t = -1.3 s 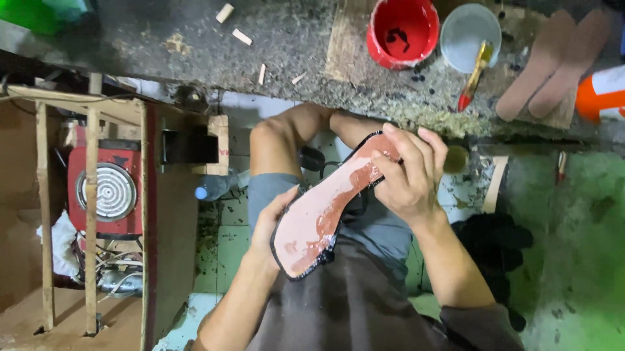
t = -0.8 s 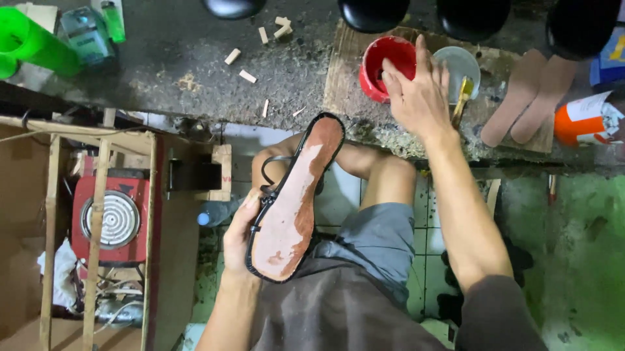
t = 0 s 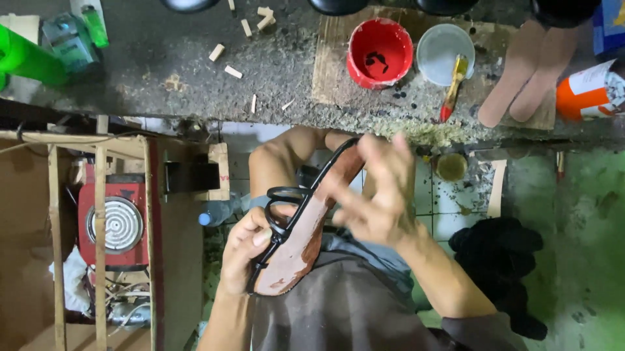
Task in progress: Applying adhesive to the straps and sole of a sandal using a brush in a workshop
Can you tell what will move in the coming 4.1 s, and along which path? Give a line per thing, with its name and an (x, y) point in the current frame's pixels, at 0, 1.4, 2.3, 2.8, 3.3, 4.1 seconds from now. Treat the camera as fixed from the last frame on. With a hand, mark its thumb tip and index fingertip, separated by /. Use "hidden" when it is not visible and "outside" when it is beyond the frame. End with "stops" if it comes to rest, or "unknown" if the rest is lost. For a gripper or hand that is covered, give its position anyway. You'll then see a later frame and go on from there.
black strappy sandal with brown sole: (305, 216) (315, 219) (313, 218) (313, 203) (286, 204) (302, 204)
left hand: (265, 233)/(270, 235) (280, 242)/(281, 244) (285, 245)/(281, 244) (295, 238)/(287, 244) (243, 211)/(256, 213) (261, 222)/(269, 222)
right hand: (340, 216)/(329, 174) (339, 231)/(329, 196) (351, 206)/(340, 172) (339, 224)/(356, 174) (378, 63)/(385, 40) (320, 232)/(303, 194)

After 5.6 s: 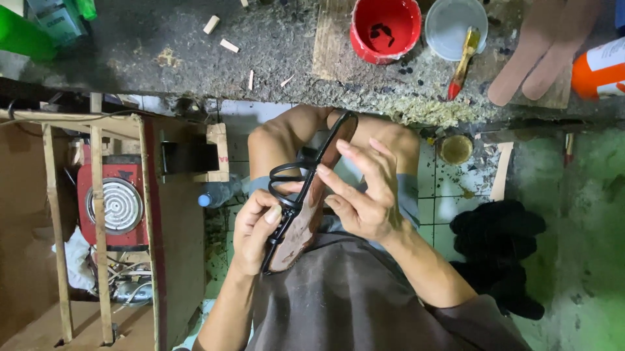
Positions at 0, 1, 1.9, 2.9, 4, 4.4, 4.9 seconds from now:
black strappy sandal with brown sole: (308, 193) (307, 182) (314, 196) (310, 202) (290, 180) (278, 179) (307, 169)
left hand: (279, 213)/(281, 214) (279, 212)/(282, 215) (282, 220)/(285, 222) (273, 209)/(278, 210) (248, 190)/(264, 192) (246, 186)/(256, 190) (272, 181)/(279, 171)
right hand: (326, 203)/(317, 172) (315, 225)/(305, 195) (331, 218)/(314, 191) (329, 215)/(371, 176) (322, 182)/(305, 158) (391, 32)/(377, 38) (325, 225)/(299, 198)

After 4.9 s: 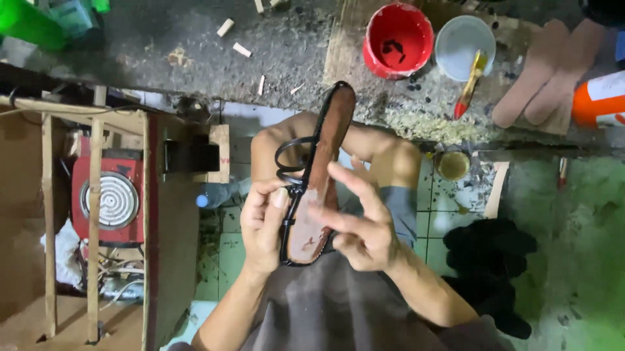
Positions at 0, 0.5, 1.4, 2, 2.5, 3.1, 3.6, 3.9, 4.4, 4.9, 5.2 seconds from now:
black strappy sandal with brown sole: (315, 175) (319, 180) (317, 181) (318, 194) (319, 209) (300, 192) (301, 175) (312, 169) (316, 175) stops
left hand: (280, 186)/(287, 176) (287, 196)/(292, 185) (288, 194)/(293, 185) (297, 200)/(301, 193) (302, 206)/(306, 199) (267, 187)/(277, 190) (259, 178)/(273, 181) (272, 177)/(286, 174) (289, 185)/(296, 179) stops
right hand: (333, 234)/(308, 205) (320, 234)/(309, 202) (323, 238)/(306, 204) (330, 225)/(368, 183) (326, 257)/(351, 202) (403, 66)/(395, 41) (384, 150)/(361, 131) (324, 235)/(303, 198) (334, 218)/(313, 194) (324, 246)/(309, 211) (325, 253)/(305, 221)

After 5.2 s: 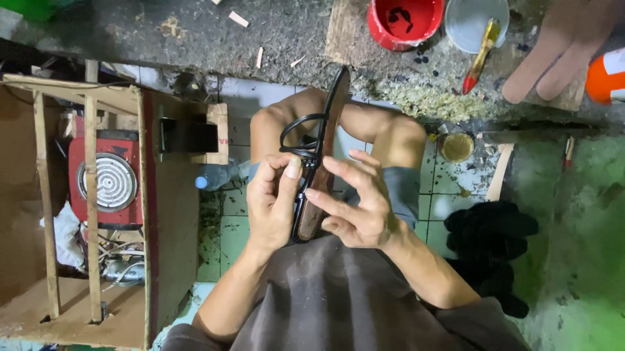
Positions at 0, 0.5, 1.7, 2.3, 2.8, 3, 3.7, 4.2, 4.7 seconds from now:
black strappy sandal with brown sole: (318, 154) (306, 164) (314, 148) (316, 150) (298, 153) (297, 146) (307, 144) (310, 143) (322, 150)
left hand: (291, 162)/(301, 159) (271, 162)/(285, 163) (291, 165)/(291, 161) (293, 166)/(280, 174) (272, 167)/(262, 159) (277, 166)/(265, 158) (283, 167)/(270, 166) (292, 158)/(278, 168) (294, 172)/(300, 178)
right hand: (327, 231)/(307, 199) (367, 108)/(356, 90) (326, 203)/(305, 173) (323, 206)/(308, 176) (420, 16)/outside (417, 5)/(409, 9) (357, 182)/(345, 147) (327, 195)/(305, 168) (336, 222)/(314, 184)

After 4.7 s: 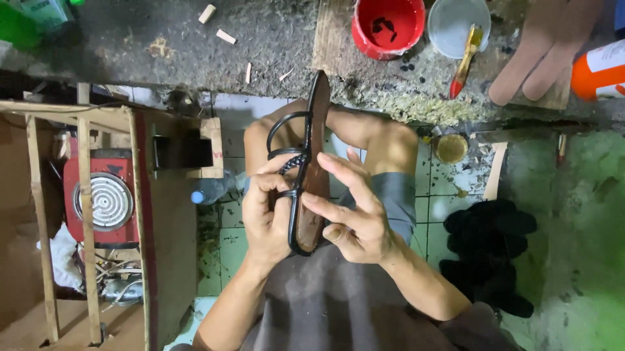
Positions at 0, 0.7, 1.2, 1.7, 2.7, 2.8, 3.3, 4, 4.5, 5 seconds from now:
black strappy sandal with brown sole: (309, 164) (306, 180) (306, 180) (306, 187) (280, 185) (285, 188) (309, 207) (316, 225) (322, 207) (323, 200)
left hand: (282, 187)/(288, 193) (284, 194)/(289, 197) (283, 193)/(290, 194) (286, 188)/(293, 189) (257, 183)/(254, 169) (258, 179)/(264, 167) (288, 183)/(302, 171) (305, 198)/(321, 190) (313, 182)/(329, 176) (336, 187)/(333, 168)
right hand: (326, 236)/(302, 199) (323, 259)/(298, 225) (323, 229)/(302, 206) (324, 239)/(301, 208) (398, 33)/(377, 30) (386, 75)/(367, 65) (329, 219)/(305, 194) (324, 255)/(307, 220) (332, 252)/(312, 201) (326, 239)/(302, 206)

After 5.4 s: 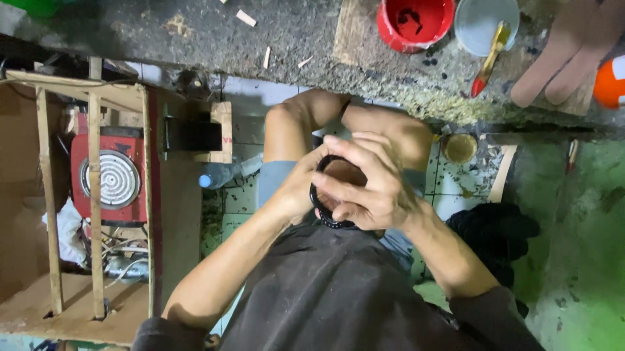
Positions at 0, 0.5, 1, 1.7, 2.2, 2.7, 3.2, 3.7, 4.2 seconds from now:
black strappy sandal with brown sole: (336, 185) (331, 175) (319, 179) (345, 199) (352, 205) (351, 205) (351, 208) (347, 208) (346, 204)
left hand: (343, 169)/(349, 164) (323, 161)/(326, 146) (303, 160)/(311, 143) (327, 155)/(333, 142) (329, 154)/(334, 142) (323, 149)/(329, 139) (319, 149)/(324, 139) (310, 144)/(315, 135) (310, 144)/(314, 135)
right hand: (336, 225)/(312, 185) (380, 105)/(367, 78) (416, 60)/(405, 80) (340, 205)/(311, 176) (338, 210)/(309, 176) (337, 205)/(307, 174) (339, 208)/(308, 183) (352, 224)/(318, 205) (354, 205)/(314, 200)

